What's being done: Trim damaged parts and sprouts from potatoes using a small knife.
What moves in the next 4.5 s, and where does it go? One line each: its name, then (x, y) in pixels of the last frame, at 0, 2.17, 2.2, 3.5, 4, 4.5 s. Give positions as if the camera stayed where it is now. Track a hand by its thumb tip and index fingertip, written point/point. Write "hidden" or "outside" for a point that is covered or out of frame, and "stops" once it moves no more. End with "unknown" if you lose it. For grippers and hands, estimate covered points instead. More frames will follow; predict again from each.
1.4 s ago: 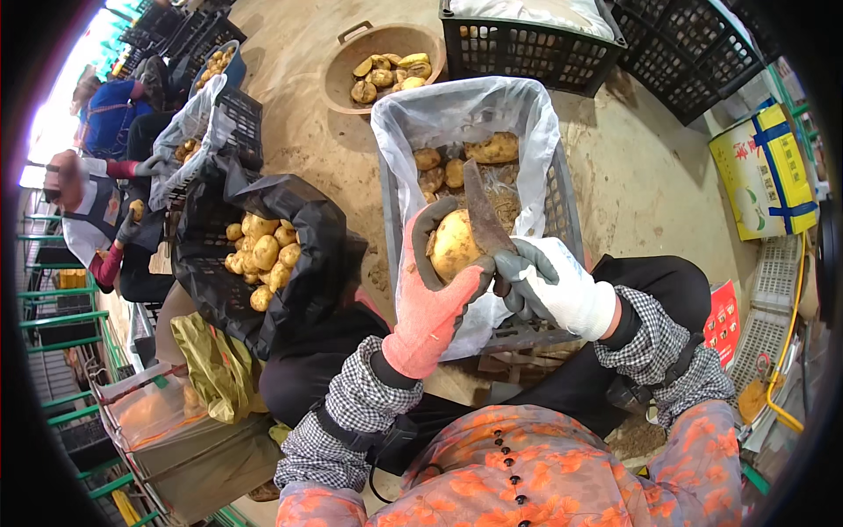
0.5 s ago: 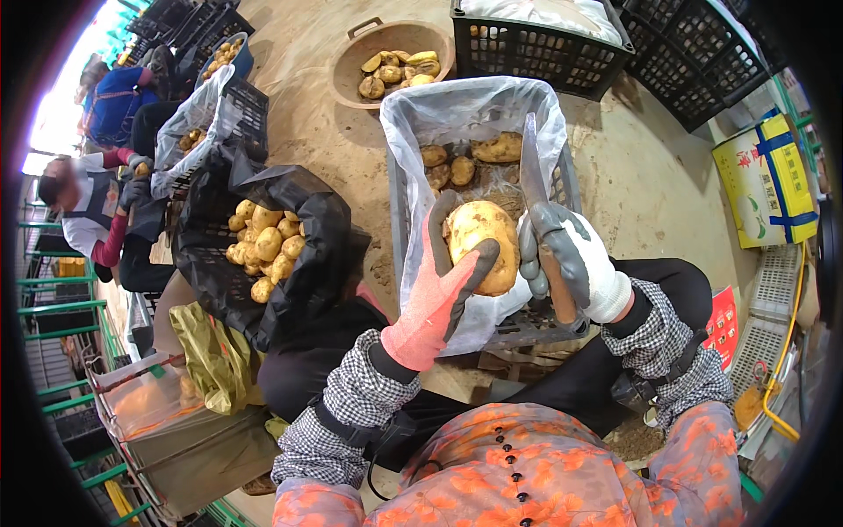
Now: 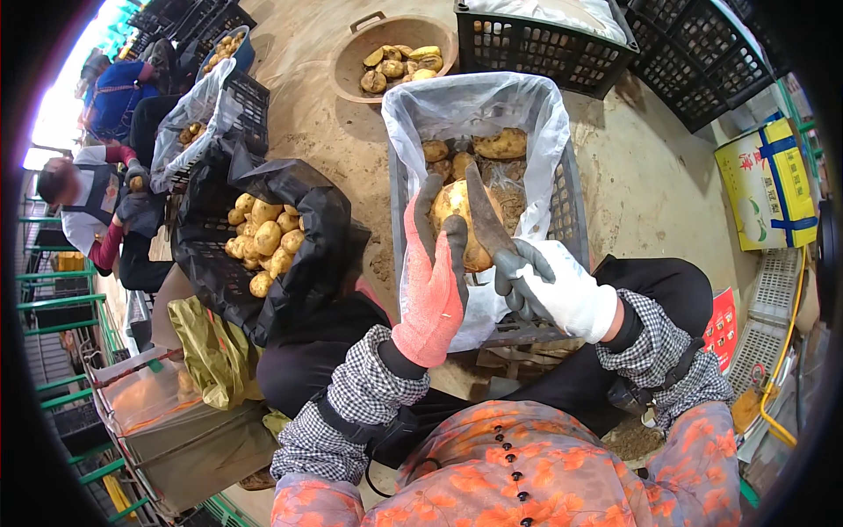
small knife with wooden handle: (494, 235) (491, 245) (494, 239) (470, 278) (470, 268) (541, 228)
large oval yellow potato: (464, 221) (475, 229) (471, 230) (465, 219) (473, 220) (478, 245)
left hand: (448, 226)/(431, 186) (459, 229)/(454, 189) (457, 230)/(452, 189) (446, 231)/(442, 192) (445, 232)/(441, 195) (479, 288)/(460, 207)
right hand: (502, 259)/(504, 280) (508, 269)/(512, 289) (508, 272)/(512, 288) (491, 312)/(481, 293) (485, 315)/(476, 285) (535, 236)/(522, 267)

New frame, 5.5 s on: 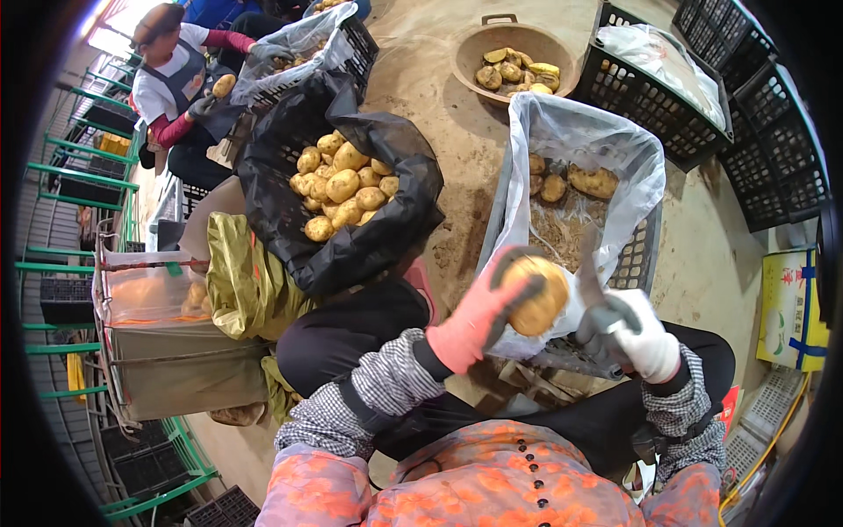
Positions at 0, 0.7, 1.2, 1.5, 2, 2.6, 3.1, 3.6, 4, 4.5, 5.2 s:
small knife with wooden handle: (591, 283) (729, 398) (731, 390) (727, 290) (625, 267) (626, 271) (640, 262) (614, 264) (632, 266) (612, 268) (606, 272)
rounded yellow potato: (553, 187) (553, 187) (578, 227) (613, 255) (601, 265) (596, 263) (603, 254) (591, 279) (598, 280) (586, 291) (581, 294)
left hand: (534, 281)/(533, 248) (575, 220)/(557, 190) (578, 227)/(580, 214) (607, 248)/(614, 217) (612, 299)/(602, 222) (606, 305)/(597, 229) (606, 255)/(603, 213) (605, 272)/(603, 237) (606, 248)/(609, 236) (589, 239)/(602, 246) (599, 277)/(601, 255)
right hand: (599, 320)/(586, 325) (784, 350)/(775, 339) (775, 345)/(754, 334) (735, 308)/(694, 307) (626, 288)/(609, 305) (624, 298)/(608, 311) (641, 263)/(624, 304) (615, 291)/(601, 319) (637, 275)/(610, 315) (618, 291)/(602, 322) (618, 307)/(611, 314)

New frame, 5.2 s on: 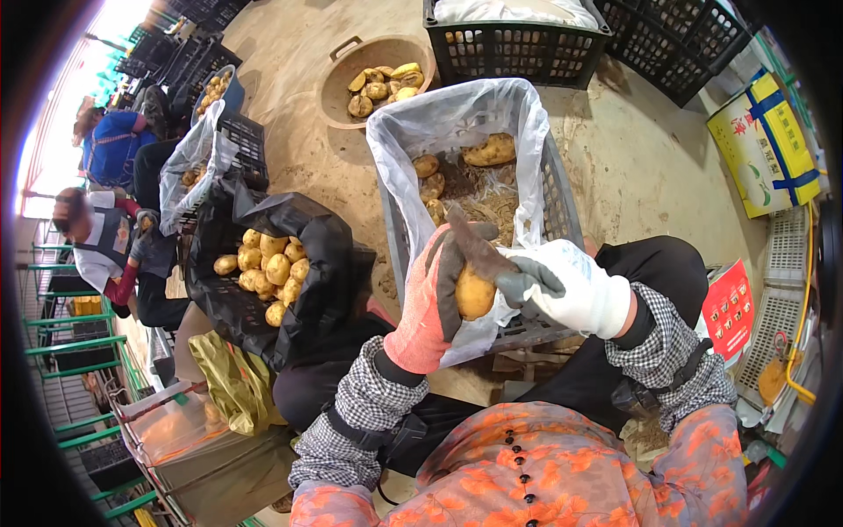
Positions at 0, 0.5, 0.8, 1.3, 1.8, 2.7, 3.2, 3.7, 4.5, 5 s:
small knife with wooden handle: (482, 256) (502, 236) (548, 267) (500, 234) (488, 231) (497, 253) (511, 238) (505, 245) (488, 254) (508, 232)
rounded yellow potato: (474, 286) (477, 266) (477, 244) (461, 241) (461, 240) (461, 261) (471, 264) (478, 280) (478, 291) (461, 275)
left hand: (483, 262)/(481, 237) (452, 233)/(470, 217) (446, 239)/(458, 215) (441, 237)/(445, 222) (432, 236)/(453, 215) (466, 258)/(466, 218) (479, 297)/(470, 224) (472, 305)/(476, 235) (466, 308)/(479, 247) (465, 301)/(465, 233)
right hand: (505, 286)/(514, 290) (510, 260)/(518, 293) (529, 225)/(517, 243) (500, 257)/(508, 278) (499, 266)/(500, 260) (510, 268)/(502, 298) (518, 238)/(510, 271) (513, 261)/(512, 295) (503, 283)/(493, 305) (541, 274)/(524, 292)

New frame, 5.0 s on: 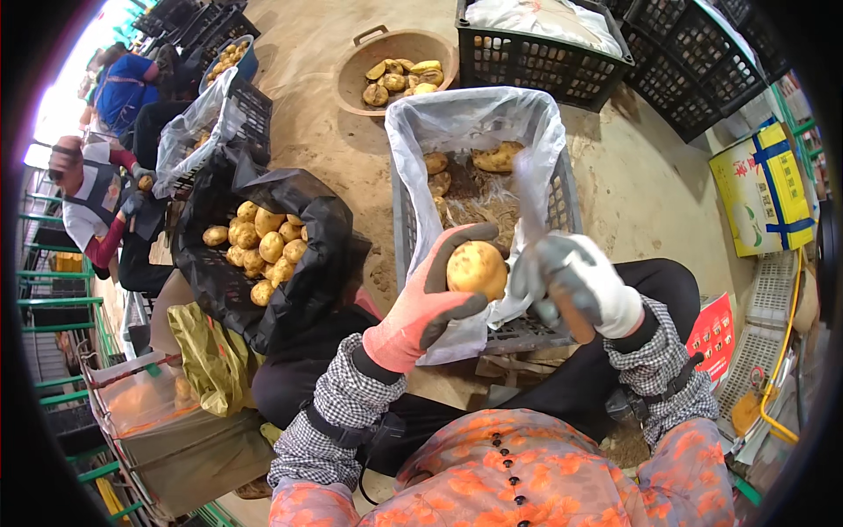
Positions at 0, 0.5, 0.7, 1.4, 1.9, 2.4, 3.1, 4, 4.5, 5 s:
small knife with wooden handle: (537, 231) (665, 303) (699, 309) (692, 319) (667, 223) (497, 211) (507, 210) (489, 222) (486, 220) (477, 224)
rounded yellow potato: (477, 270) (308, 237) hidden hidden hidden hidden hidden hidden hidden hidden
plump dirt-spotted potato: (435, 162) (435, 162) (435, 162) (465, 183) (499, 207) (452, 219) (461, 223) (448, 220) (448, 221) (435, 222)
left hand: (480, 295)/(484, 229) (347, 231)/(328, 227) (339, 205)/(345, 195) (442, 177)/(426, 153) (475, 198)/(493, 185) (475, 260)/(448, 177) (478, 263)/(451, 182) (404, 207)/(444, 191) (413, 218)/(439, 190) (422, 231)/(422, 186)
right hand: (570, 272)/(542, 292) (716, 213)/(691, 257) (750, 229)/(735, 258) (730, 248)/(716, 259) (689, 242)/(643, 248) (504, 228)/(496, 258) (512, 220)/(504, 261) (494, 237)/(494, 269) (486, 249)/(488, 268) (478, 248)/(483, 269)

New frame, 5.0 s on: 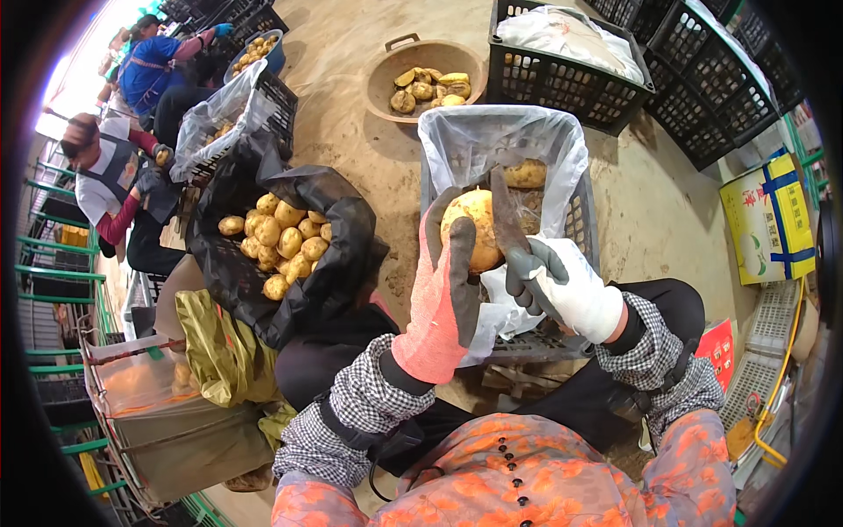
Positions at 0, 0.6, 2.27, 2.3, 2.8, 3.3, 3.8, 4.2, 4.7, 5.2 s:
small knife with wooden handle: (511, 235) (481, 265) (687, 259) (701, 264) (717, 324) (707, 325) (585, 242) (538, 242) (550, 234) (533, 240)
plump dirt-spotted potato: (474, 229) (481, 223) (298, 238) (283, 240) hidden hidden hidden hidden hidden hidden
elongated muddy potato: (471, 200) (471, 200) (471, 200) (471, 200) (471, 200) (506, 207) (526, 250) (513, 259) (522, 257) (508, 248)
left hand: (468, 236)/(465, 194) (474, 254)/(457, 213) (349, 243)/(331, 227) (328, 238)/(313, 226) (512, 241)/(489, 213) (506, 210)/(505, 200) (519, 246)/(530, 213) (516, 259)/(511, 225) (527, 255)/(521, 221) (520, 284)/(499, 196)
right hand: (512, 257)/(512, 278) (506, 302)/(497, 266) (707, 198)/(688, 228) (741, 191)/(726, 221) (751, 259)/(739, 269) (770, 283)/(752, 257) (590, 248)/(573, 270) (536, 261)/(534, 277) (553, 242)/(542, 269) (536, 257)/(535, 283)

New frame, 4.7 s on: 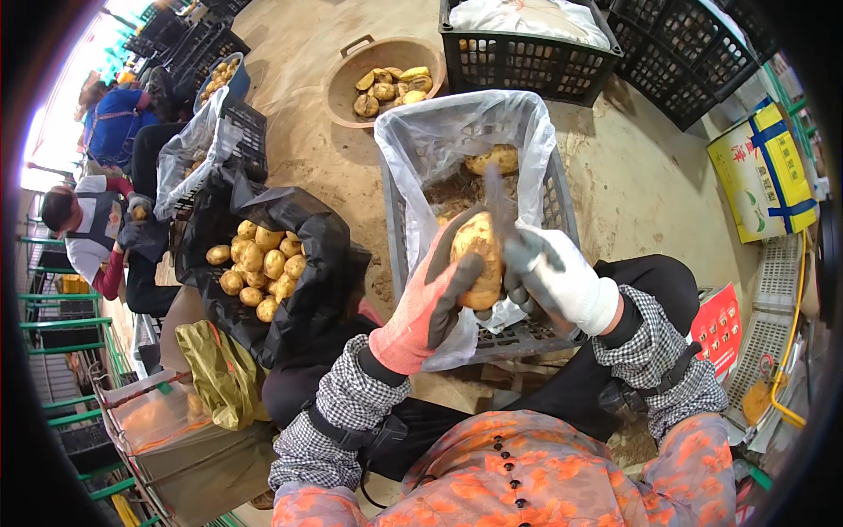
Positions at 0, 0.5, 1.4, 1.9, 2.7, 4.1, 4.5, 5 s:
small knife with wooden handle: (506, 231) (490, 239) (506, 239) (514, 244) (482, 255) (478, 256) (486, 245) (481, 247)
elongated muddy potato: (477, 260) (463, 251) (467, 256) (474, 254) (461, 266) (464, 277) (451, 254) (441, 252)
left hand: (479, 258)/(478, 219) (484, 285)/(449, 197) (494, 296)/(455, 211) (494, 293)/(453, 211) (485, 295)/(460, 230) (477, 280)/(466, 234) (476, 268)/(438, 214) (456, 262)/(434, 217)
right hand: (508, 240)/(505, 268) (491, 258)/(500, 283) (508, 243)/(494, 267) (506, 234)/(491, 252) (487, 266)/(499, 295) (489, 283)/(506, 291) (485, 250)/(490, 290) (477, 259)/(484, 295)

